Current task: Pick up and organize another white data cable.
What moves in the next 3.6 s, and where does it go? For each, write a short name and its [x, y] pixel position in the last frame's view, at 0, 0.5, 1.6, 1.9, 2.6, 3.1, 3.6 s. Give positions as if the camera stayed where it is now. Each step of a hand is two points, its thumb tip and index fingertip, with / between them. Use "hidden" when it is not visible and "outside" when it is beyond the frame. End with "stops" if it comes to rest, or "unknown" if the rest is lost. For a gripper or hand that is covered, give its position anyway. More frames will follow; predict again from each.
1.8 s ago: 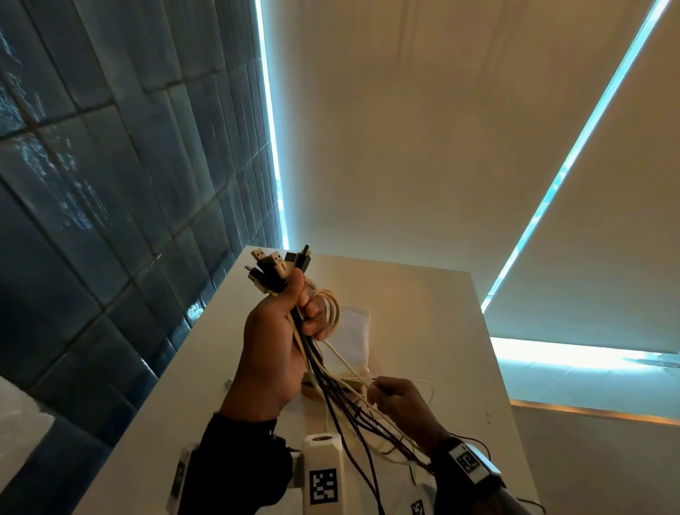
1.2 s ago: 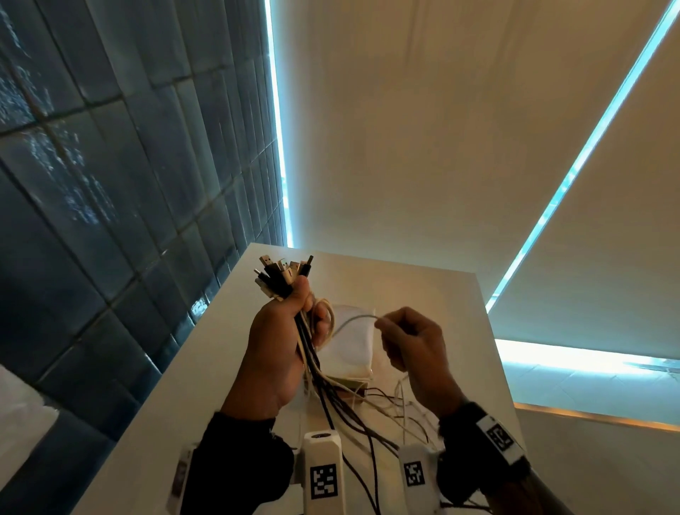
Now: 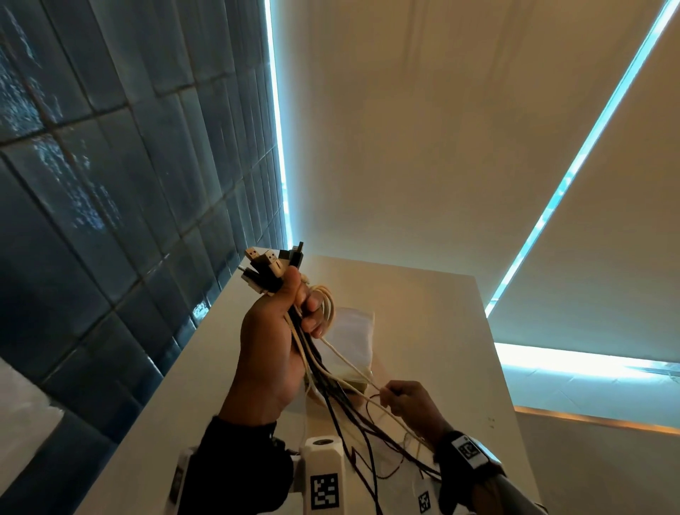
bundle of black and white cables: [296, 322] [312, 333] [296, 320] [302, 326] [296, 322] [288, 320] [306, 332]
white data cable: [345, 361] [345, 293] [350, 350] [366, 340] [348, 332] [348, 346] [348, 267]
left hand: [294, 271]/[301, 303] [310, 283]/[321, 307] [295, 270]/[298, 302] [300, 274]/[303, 304] [289, 268]/[295, 299] [282, 267]/[292, 300] [304, 278]/[309, 307]
right hand: [384, 391]/[381, 406] [367, 305]/[363, 315] [385, 386]/[384, 404] [393, 347]/[388, 356] [371, 357]/[365, 369] [385, 391]/[379, 404] [382, 311]/[379, 317]

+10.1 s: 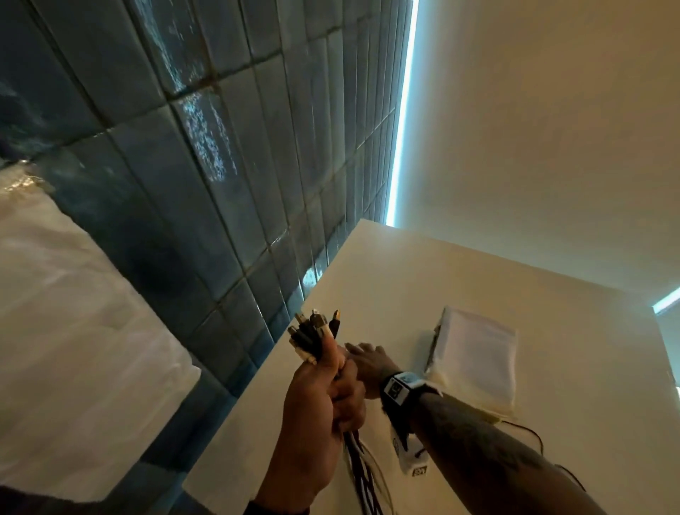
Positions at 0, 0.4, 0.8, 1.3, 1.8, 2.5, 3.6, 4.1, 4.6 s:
bundle of black and white cables: [331, 382] [333, 363] [426, 359] [552, 379] [557, 390] [518, 397] [524, 421] [486, 385] [513, 405]
white data cable: [518, 473] [522, 475] [449, 321] [531, 480] [511, 395] [523, 319] [477, 397] [502, 314] [498, 376]
left hand: [329, 336]/[343, 372] [338, 329]/[344, 366] [453, 331]/[442, 366] [584, 364]/[588, 379] [571, 339]/[590, 381] [525, 330]/[560, 334] [544, 339]/[554, 385] [486, 324]/[509, 348] [516, 322]/[534, 363]
right hand: [354, 377]/[339, 349] [366, 394]/[372, 398] [487, 340]/[469, 362] [582, 429]/[561, 447] [546, 417]/[544, 444] [609, 370]/[607, 396] [491, 412]/[499, 440] [579, 363]/[563, 374] [537, 400]/[529, 427]

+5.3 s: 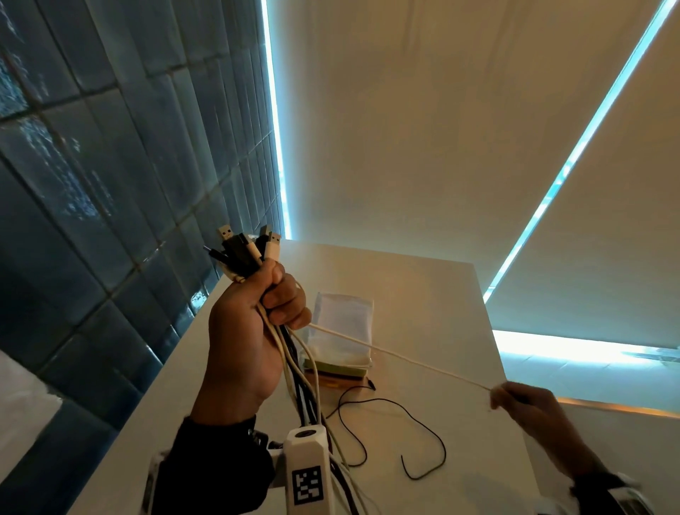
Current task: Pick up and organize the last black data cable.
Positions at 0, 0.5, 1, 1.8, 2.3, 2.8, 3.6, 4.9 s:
bundle of black and white cables: [269, 316] hidden hidden [405, 315] [372, 347] [329, 349] [380, 325] [359, 297]
thin black data cable: [385, 400] [385, 400] [385, 400] [385, 400] [385, 400] [385, 400] [398, 386] [500, 379]

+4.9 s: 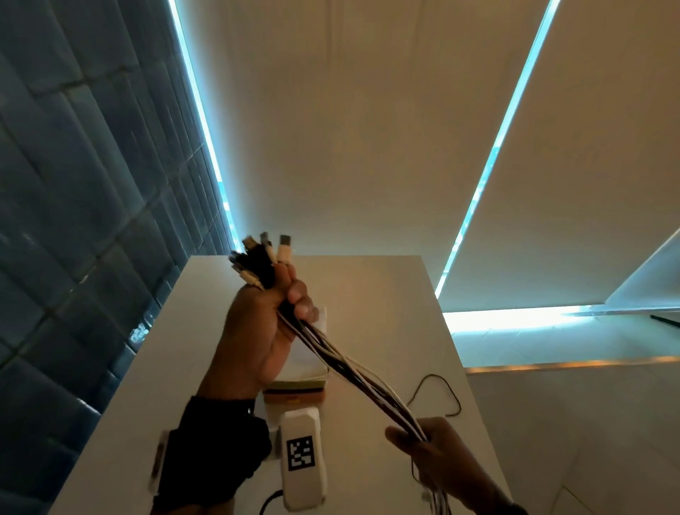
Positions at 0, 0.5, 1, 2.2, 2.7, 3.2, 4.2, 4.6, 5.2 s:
bundle of black and white cables: [289, 315] hidden hidden [297, 266] [310, 253] [273, 306] [337, 362] [283, 324] [294, 332]

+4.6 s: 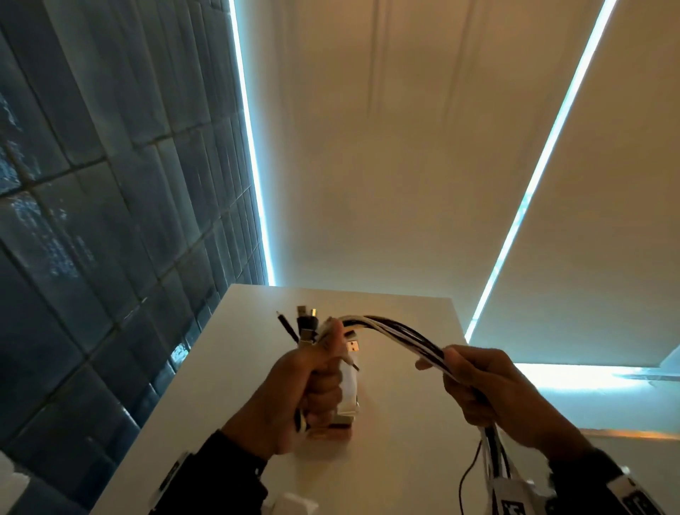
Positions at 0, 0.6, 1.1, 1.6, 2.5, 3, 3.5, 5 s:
bundle of black and white cables: [329, 350] [338, 358] [280, 338] [314, 335] [351, 387] [338, 383] [320, 377] [289, 348]
left hand: [342, 325]/[311, 363] [347, 306]/[354, 353] [294, 293]/[282, 316] [329, 286]/[320, 309] [383, 414]/[396, 386] [380, 385]/[367, 391] [355, 353]/[331, 380] [305, 310]/[295, 335]
right hand: [446, 347]/[420, 366] [357, 417]/[329, 369] [385, 472]/[374, 465] [344, 389]/[345, 428] [386, 369]/[375, 366] [393, 374]/[398, 369] [427, 327]/[424, 355] [361, 436]/[343, 397]

